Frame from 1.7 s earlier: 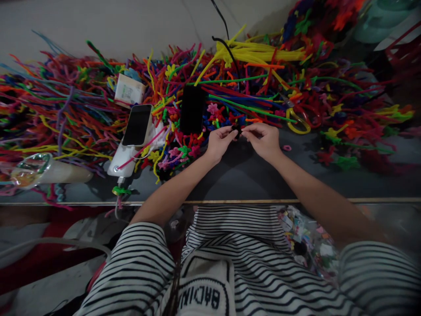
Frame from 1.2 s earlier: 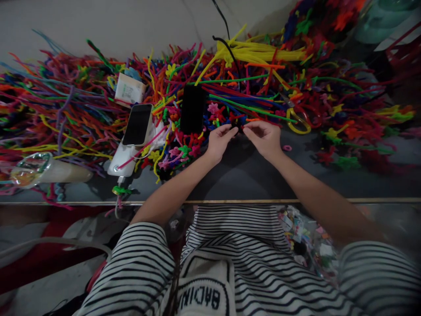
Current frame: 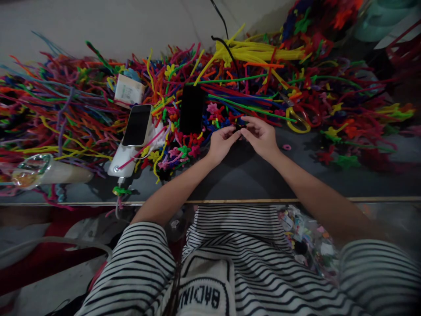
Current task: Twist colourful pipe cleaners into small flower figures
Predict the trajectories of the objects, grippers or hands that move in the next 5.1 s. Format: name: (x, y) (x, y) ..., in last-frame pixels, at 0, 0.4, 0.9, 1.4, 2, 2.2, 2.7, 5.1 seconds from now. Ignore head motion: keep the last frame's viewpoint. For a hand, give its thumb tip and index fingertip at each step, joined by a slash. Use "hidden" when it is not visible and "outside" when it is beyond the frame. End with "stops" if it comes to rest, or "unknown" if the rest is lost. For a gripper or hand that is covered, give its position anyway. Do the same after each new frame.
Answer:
left hand: (244, 130)/(240, 131) (241, 129)/(237, 129) (240, 128)/(239, 130) (241, 129)/(238, 132) (242, 131)/(239, 134) (242, 130)/(239, 135) (235, 126)/(237, 124) (232, 130)/(231, 131)

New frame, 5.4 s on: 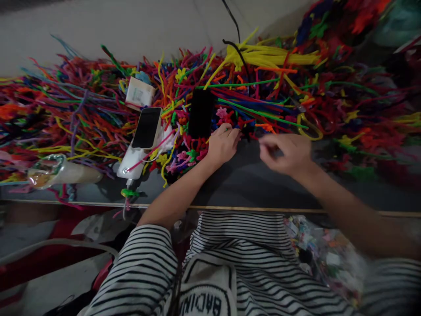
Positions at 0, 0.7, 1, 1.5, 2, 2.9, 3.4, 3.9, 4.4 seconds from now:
black pipe cleaner flower: (247, 133) (251, 141) (249, 139) (251, 138) (251, 139) (251, 141) (251, 143) (251, 146) (254, 138)
left hand: (239, 134)/(239, 133) (248, 141)/(246, 139) (246, 139)/(245, 137) (248, 141)/(247, 140) (246, 138)/(247, 137) (248, 140)/(247, 144) (253, 142)/(247, 141) (255, 153)/(253, 145) (251, 141)/(250, 134)
right hand: (256, 144)/(253, 139) (249, 139)/(252, 143) (249, 140)/(250, 140) (252, 137)/(251, 131) (251, 138)/(252, 137) (248, 143)/(249, 141) (247, 146)/(249, 146) (247, 149)/(248, 149) (251, 139)/(252, 138)

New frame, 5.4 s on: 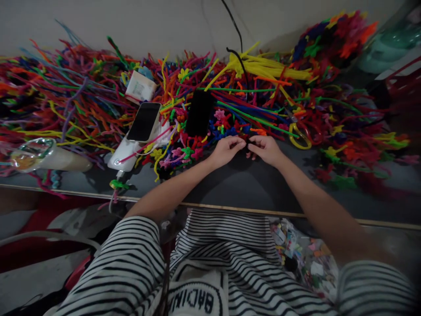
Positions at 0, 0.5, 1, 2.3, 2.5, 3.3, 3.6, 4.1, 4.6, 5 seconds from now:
right hand: (244, 145)/(245, 145) (244, 146)/(244, 145) (244, 147)/(245, 145) (245, 141)/(249, 141) (245, 144)/(246, 143) (247, 141)/(247, 147) (249, 140)/(251, 139) (246, 143)/(249, 143) (248, 141)/(249, 141) (244, 146)/(249, 148)

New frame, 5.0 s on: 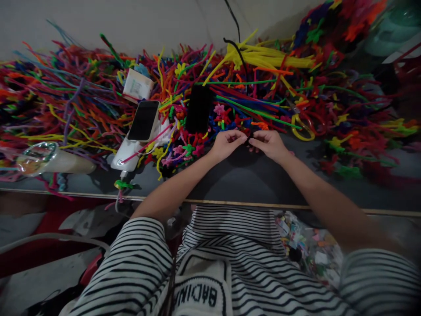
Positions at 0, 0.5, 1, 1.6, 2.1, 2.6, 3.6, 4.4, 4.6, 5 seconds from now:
left hand: (249, 138)/(246, 141) (252, 148)/(254, 139) (250, 138)/(245, 143) (249, 131)/(241, 139) (252, 135)/(242, 143) (249, 135)/(244, 139) (248, 145)/(245, 145) (247, 139)/(246, 133) (248, 141)/(248, 140) (246, 136)/(246, 138)
right hand: (246, 142)/(251, 144) (252, 135)/(255, 138) (248, 140)/(249, 142) (248, 137)/(249, 133) (250, 136)/(250, 132) (247, 138)/(251, 137) (246, 144)/(247, 144) (248, 136)/(249, 134) (247, 137)/(248, 134) (247, 139)/(247, 137)

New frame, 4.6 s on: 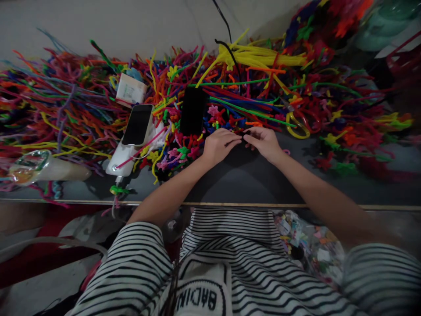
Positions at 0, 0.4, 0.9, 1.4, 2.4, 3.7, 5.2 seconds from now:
black pipe cleaner flower: (243, 137) (241, 138) (241, 140) (241, 137) (234, 141) hidden hidden
green pipe cleaner: (252, 112) (252, 112) (252, 112) (252, 112) (252, 112) (250, 122) (272, 130)
left hand: (242, 140)/(242, 139) (240, 136)/(240, 137) (242, 140)/(240, 144) (241, 137)/(239, 138) (224, 118)/(224, 126) (232, 132)/(224, 115) (240, 132)/(243, 128)
right hand: (241, 136)/(242, 134) (241, 139)/(242, 136) (240, 140)/(242, 139) (241, 138)/(243, 132) (250, 125)/(245, 131) (278, 120)/(267, 120) (255, 125)/(251, 124)

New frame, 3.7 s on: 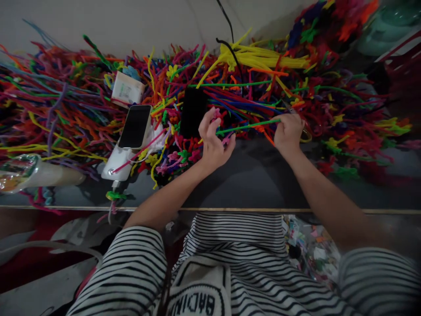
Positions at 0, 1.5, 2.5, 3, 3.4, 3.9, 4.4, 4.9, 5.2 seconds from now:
green pipe cleaner: (253, 126) (276, 134) (275, 151) (278, 148) (277, 149) (275, 148) (277, 149) stops
left hand: (236, 136)/(227, 119) (243, 136)/(245, 131) (240, 141)/(244, 137) (239, 142)/(248, 136) (237, 137)/(238, 125) (239, 147)/(247, 141) (232, 148)/(241, 146) (236, 148)/(243, 144) (241, 150)/(241, 146)
right hand: (281, 123)/(270, 123) (258, 128)/(254, 127) (246, 144)/(242, 146) (244, 143)/(246, 150) (248, 141)/(246, 145) (243, 151)/(242, 152) stops

